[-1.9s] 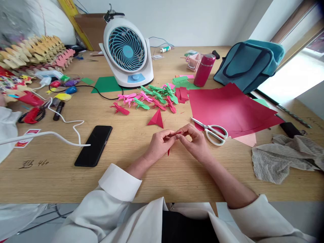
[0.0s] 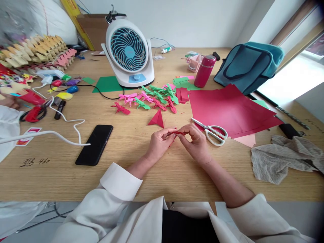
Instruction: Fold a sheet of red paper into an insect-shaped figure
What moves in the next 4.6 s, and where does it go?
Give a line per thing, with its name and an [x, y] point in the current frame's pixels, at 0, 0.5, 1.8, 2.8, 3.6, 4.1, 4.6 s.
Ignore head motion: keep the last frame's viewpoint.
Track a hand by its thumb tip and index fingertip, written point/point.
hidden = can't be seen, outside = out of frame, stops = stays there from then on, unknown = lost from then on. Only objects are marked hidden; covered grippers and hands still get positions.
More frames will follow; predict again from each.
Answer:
left hand: [178, 134]/[178, 131] [178, 134]/[177, 130] [173, 134]/[173, 136] [176, 135]/[177, 135] [175, 136]/[177, 136] [177, 137]/[177, 139] [177, 138]/[173, 141]

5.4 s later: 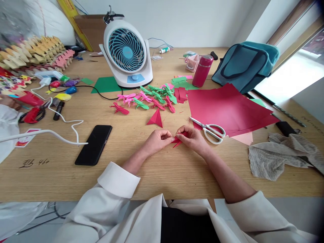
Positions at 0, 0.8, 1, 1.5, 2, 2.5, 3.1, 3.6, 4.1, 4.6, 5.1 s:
small red folded paper figure: [178, 139] [179, 140] [180, 138] [179, 129] [174, 135] [174, 138] [168, 133] [169, 133] [170, 129] stops
left hand: [176, 139]/[171, 142] [173, 142]/[171, 145] [175, 140]/[172, 143] [178, 136]/[174, 137] [174, 133]/[171, 137] [175, 132]/[171, 137] [166, 126]/[162, 133] [168, 125]/[163, 132] [172, 129]/[164, 137] [176, 133]/[172, 135] [177, 133]/[171, 136]
right hand: [176, 135]/[178, 137] [176, 137]/[178, 139] [177, 133]/[179, 129] [174, 134]/[175, 135] [172, 142]/[176, 144] [170, 141]/[176, 145] [169, 143]/[175, 146] [170, 143]/[176, 146] [171, 139]/[176, 143] [172, 139]/[174, 141] [172, 137]/[175, 140]

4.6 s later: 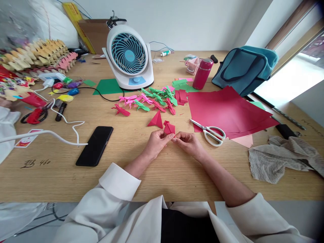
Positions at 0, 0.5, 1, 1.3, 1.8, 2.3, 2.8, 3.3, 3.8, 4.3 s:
small red folded paper figure: [169, 129] [170, 129] [169, 129] [169, 132] [171, 133] [171, 134] [170, 134] [171, 133] [170, 133] [173, 135]
right hand: [172, 140]/[175, 143] [172, 138]/[175, 141] [172, 139]/[176, 142] [171, 141]/[174, 144] [171, 139]/[177, 145] [170, 143]/[179, 148] [170, 144]/[176, 149] [170, 143]/[178, 149] [174, 138]/[174, 140] [176, 136]/[177, 135]

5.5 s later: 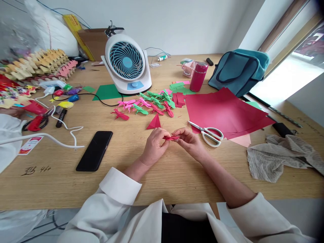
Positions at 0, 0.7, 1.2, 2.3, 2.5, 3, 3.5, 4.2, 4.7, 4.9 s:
small red folded paper figure: [172, 138] [173, 137] [173, 137] [173, 145] [174, 149] [180, 156] stops
left hand: [167, 138]/[171, 139] [174, 140]/[173, 138] [173, 139]/[172, 139] [177, 146]/[174, 146] [173, 145]/[174, 147] [177, 154]/[178, 157] stops
right hand: [175, 140]/[176, 135] [175, 140]/[177, 138] [173, 142]/[175, 142] [176, 143]/[176, 140] [178, 149]/[177, 146] [188, 154]/[184, 155] [184, 156]/[186, 156] [181, 155]/[185, 157] [188, 155]/[186, 157] [187, 156]/[186, 157]

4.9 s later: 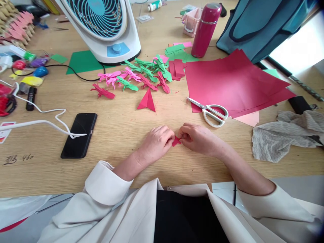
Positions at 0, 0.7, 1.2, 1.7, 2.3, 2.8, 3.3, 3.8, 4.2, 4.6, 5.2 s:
left hand: [171, 139]/[172, 142] [171, 142]/[174, 144] [171, 146]/[175, 146] [171, 146]/[178, 142] [170, 148]/[179, 142] [169, 149]/[178, 142] [171, 150]/[180, 143] [170, 151]/[182, 143] [169, 151]/[183, 143] [168, 149]/[178, 145] [167, 147]/[176, 144]
right hand: [184, 138]/[182, 140] [184, 142]/[181, 145] [188, 145]/[180, 145] [186, 144]/[179, 146] [190, 147]/[179, 144] [192, 151]/[182, 146] [196, 147]/[187, 144] [196, 146]/[188, 144] [195, 147]/[187, 144] [185, 147]/[181, 145] [181, 144]/[179, 145]

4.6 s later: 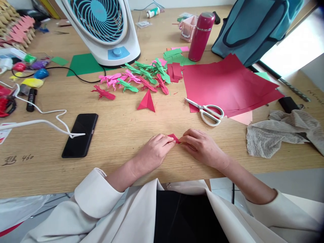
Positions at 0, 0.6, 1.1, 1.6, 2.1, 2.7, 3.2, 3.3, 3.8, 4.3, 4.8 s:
left hand: [168, 147]/[177, 143] [167, 145]/[176, 142] [174, 140]/[175, 142] stops
right hand: [183, 145]/[180, 143] [180, 143]/[178, 143] [181, 140]/[178, 142] [181, 140]/[179, 142] [180, 140]/[181, 143] [183, 141]/[182, 144] [188, 150]/[179, 144] stops

